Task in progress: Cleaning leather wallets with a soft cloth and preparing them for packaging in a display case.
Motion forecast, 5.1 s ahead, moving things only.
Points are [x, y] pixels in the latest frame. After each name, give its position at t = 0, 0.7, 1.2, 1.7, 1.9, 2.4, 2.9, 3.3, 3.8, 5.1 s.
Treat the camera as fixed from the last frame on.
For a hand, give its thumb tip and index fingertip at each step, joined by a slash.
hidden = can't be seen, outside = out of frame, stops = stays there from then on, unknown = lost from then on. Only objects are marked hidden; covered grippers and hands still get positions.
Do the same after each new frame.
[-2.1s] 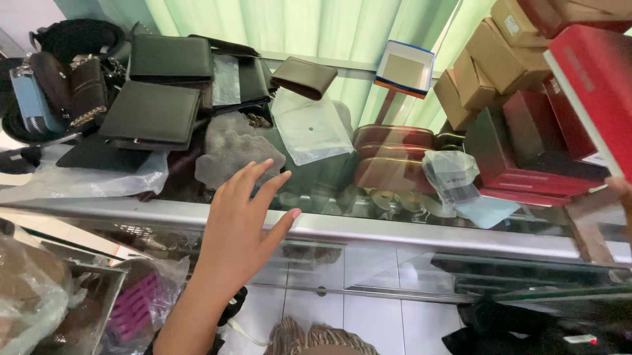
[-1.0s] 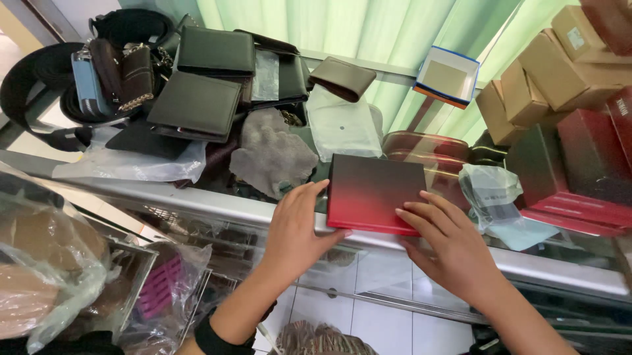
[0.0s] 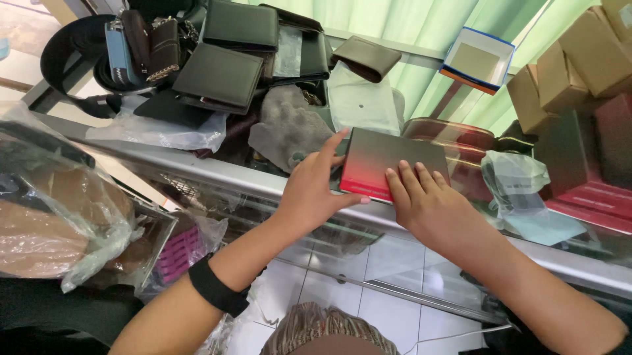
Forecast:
red and black box lid: [391, 166] [394, 160] [404, 166] [407, 180] [412, 181] [423, 170] [511, 125] [491, 125] [519, 96] [536, 98]
white box base: hidden [372, 185] [394, 199] [392, 188] [392, 184] [390, 174] [408, 171] [402, 172] [415, 190] [403, 184]
left hand: [369, 205]/[344, 127] [368, 194]/[324, 130] [378, 204]/[348, 129] [385, 221]/[368, 128] [394, 225]/[373, 116] [394, 219]/[367, 116] [377, 209]/[352, 113] [375, 209]/[349, 117] [377, 215]/[372, 144] [374, 206]/[372, 164]
right hand: [407, 202]/[396, 168] [411, 190]/[399, 158] [395, 218]/[401, 135] [396, 231]/[376, 131] [401, 235]/[378, 135] [413, 221]/[403, 120] [492, 147]/[529, 44] [534, 104]/[540, 66] [560, 101]/[581, 66] [549, 111]/[601, 80]

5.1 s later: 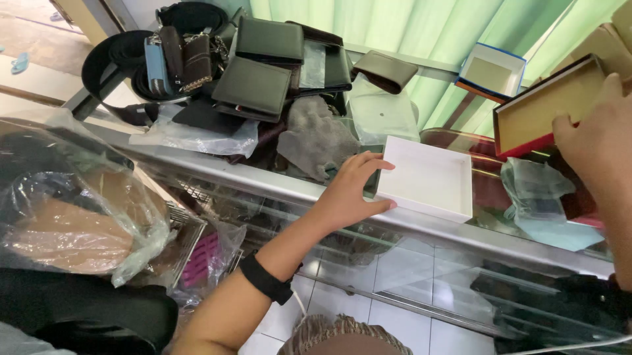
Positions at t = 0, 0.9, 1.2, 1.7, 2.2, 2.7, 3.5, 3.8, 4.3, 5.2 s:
red and black box lid: [548, 106] [551, 81] stops
white box base: [426, 179] [424, 147] stops
dark leather bifold wallet: [253, 89] [253, 89] [253, 89] [257, 70] [261, 54] [316, 32] [366, 143] [338, 168] [318, 188] [332, 203]
grey cleaning cloth: [316, 136] [316, 136] [316, 136] [316, 136] [316, 136] [316, 136] [316, 136] [316, 136] [316, 136] [315, 107]
left hand: [392, 207]/[391, 167] [352, 108]/[336, 91] [314, 69]/[295, 59] [256, 52]/[216, 42] [259, 43]/[225, 42] [286, 12]/[287, 37] [358, 136]/[338, 116] [328, 162]/[309, 137] [310, 182]/[293, 153] [325, 198]/[313, 163]
right hand: [561, 120]/[611, 91] [340, 31]/[341, 36] [302, 4]/[306, 11] [282, 71]/[273, 62] [260, 37]/[277, 38] [340, 11]/outside [443, 161]/[442, 146] [426, 175]/[424, 169] [352, 146]/[346, 135] [318, 142]/[329, 120]

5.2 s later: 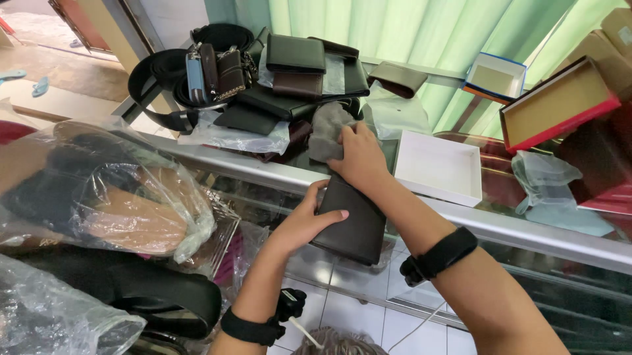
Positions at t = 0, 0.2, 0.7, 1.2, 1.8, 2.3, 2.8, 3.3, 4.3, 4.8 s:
dark leather bifold wallet: [351, 219] [352, 218] [356, 208] [373, 192] [375, 190] [384, 199] [381, 196] [370, 191] [406, 183] [422, 182]
grey cleaning cloth: [331, 131] [333, 131] [358, 165] [385, 178] [380, 167] [381, 161] [377, 162] [369, 160] [446, 139] [456, 137]
left hand: [344, 214]/[331, 182] [345, 214]/[331, 182] [348, 191]/[326, 151] [365, 185]/[341, 139] [372, 194]/[342, 141] [384, 197]/[353, 141] [379, 206]/[350, 142] [371, 199]/[338, 137] [401, 195]/[367, 128] [411, 192]/[374, 128]
right hand: [334, 163]/[344, 142] [348, 150]/[347, 126] [378, 203]/[361, 159] [405, 224]/[392, 179] [408, 212]/[378, 165] [410, 193]/[387, 146] [410, 203]/[387, 155] [402, 209]/[378, 158] [435, 189]/[415, 139] [447, 180]/[423, 132]

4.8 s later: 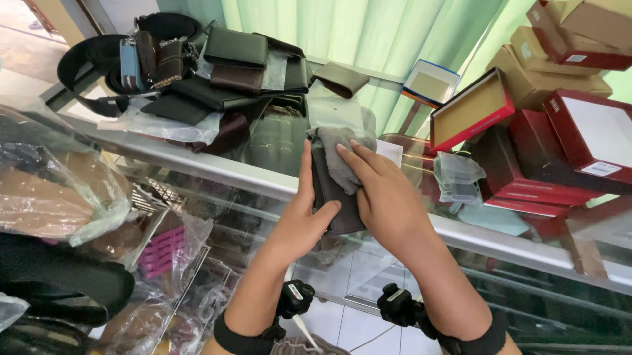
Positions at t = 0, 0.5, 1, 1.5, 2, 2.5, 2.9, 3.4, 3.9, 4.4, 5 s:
dark leather bifold wallet: [338, 194] [331, 190] [318, 179] [332, 192] [317, 178] [314, 179] [328, 191] [319, 176] [333, 171] [317, 156] [330, 176]
grey cleaning cloth: [343, 156] [341, 160] [332, 163] [331, 154] [335, 173] [336, 175] [332, 155] [333, 160] [338, 131] [337, 141] [335, 142]
left hand: [334, 203]/[303, 140] [327, 198]/[294, 139] [314, 189]/[284, 131] [328, 202]/[302, 139] [314, 189]/[285, 128] [312, 191]/[282, 130] [326, 202]/[297, 138] [318, 189]/[289, 128] [330, 180]/[295, 115] [320, 165]/[285, 103] [332, 186]/[298, 124]
right hand: [366, 193]/[342, 147] [361, 199]/[336, 157] [351, 213]/[324, 168] [355, 187]/[330, 146] [359, 228]/[328, 185] [354, 233]/[325, 189] [356, 196]/[328, 154] [357, 213]/[326, 169] [365, 174]/[335, 128] [361, 194]/[331, 150] [359, 185]/[330, 143]

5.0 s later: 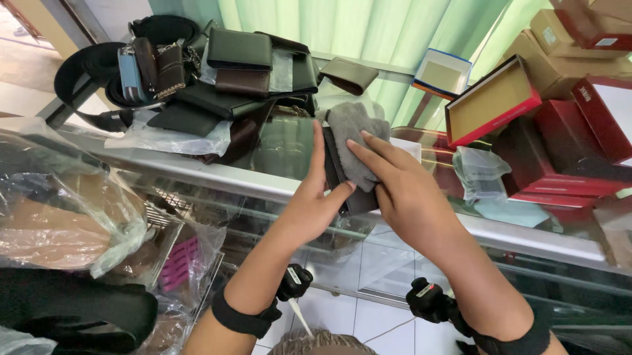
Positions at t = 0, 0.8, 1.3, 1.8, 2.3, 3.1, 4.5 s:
dark leather bifold wallet: [351, 176] [348, 175] [353, 177] [341, 172] [362, 188] [356, 183] [324, 168]
grey cleaning cloth: [357, 141] [358, 142] [363, 142] [356, 153] [359, 145] [360, 143] [355, 161]
left hand: [353, 186]/[314, 121] [348, 185]/[308, 122] [350, 187]/[312, 121] [341, 183]/[308, 119] [356, 199]/[324, 130] [349, 196]/[316, 129] [328, 180]/[293, 118]
right hand: [383, 185]/[352, 142] [383, 189]/[352, 144] [388, 187]/[359, 144] [382, 201]/[350, 158] [384, 181]/[355, 136] [386, 181]/[357, 137] [376, 210]/[345, 169]

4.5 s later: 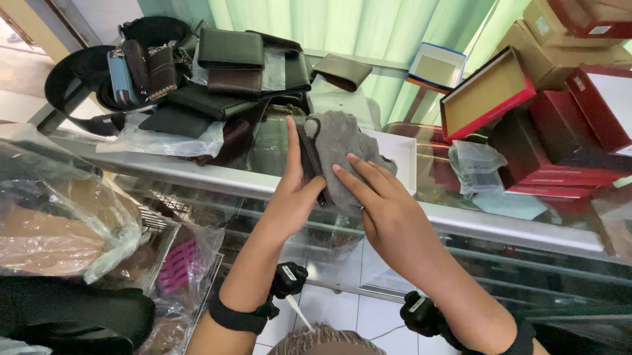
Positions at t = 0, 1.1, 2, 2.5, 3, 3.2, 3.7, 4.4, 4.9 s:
dark leather bifold wallet: [318, 166] [350, 186] [350, 183] [353, 186] [324, 172] [339, 181] [328, 183] [342, 193] [329, 186]
grey cleaning cloth: [348, 158] [351, 146] [353, 142] [358, 145] [355, 163] [357, 158] [353, 169] [356, 164] [347, 165]
left hand: [323, 178]/[286, 118] [346, 198]/[314, 131] [345, 197]/[313, 126] [350, 200]/[320, 131] [330, 186]/[298, 120] [338, 196]/[308, 127] [333, 197]/[300, 132] [342, 208]/[311, 142] [330, 203]/[296, 136]
right hand: [370, 206]/[338, 166] [376, 184]/[346, 141] [380, 182]/[352, 138] [382, 186]/[355, 140] [378, 219]/[346, 175] [379, 206]/[350, 162] [374, 220]/[343, 176] [380, 209]/[351, 165] [370, 212]/[339, 170]

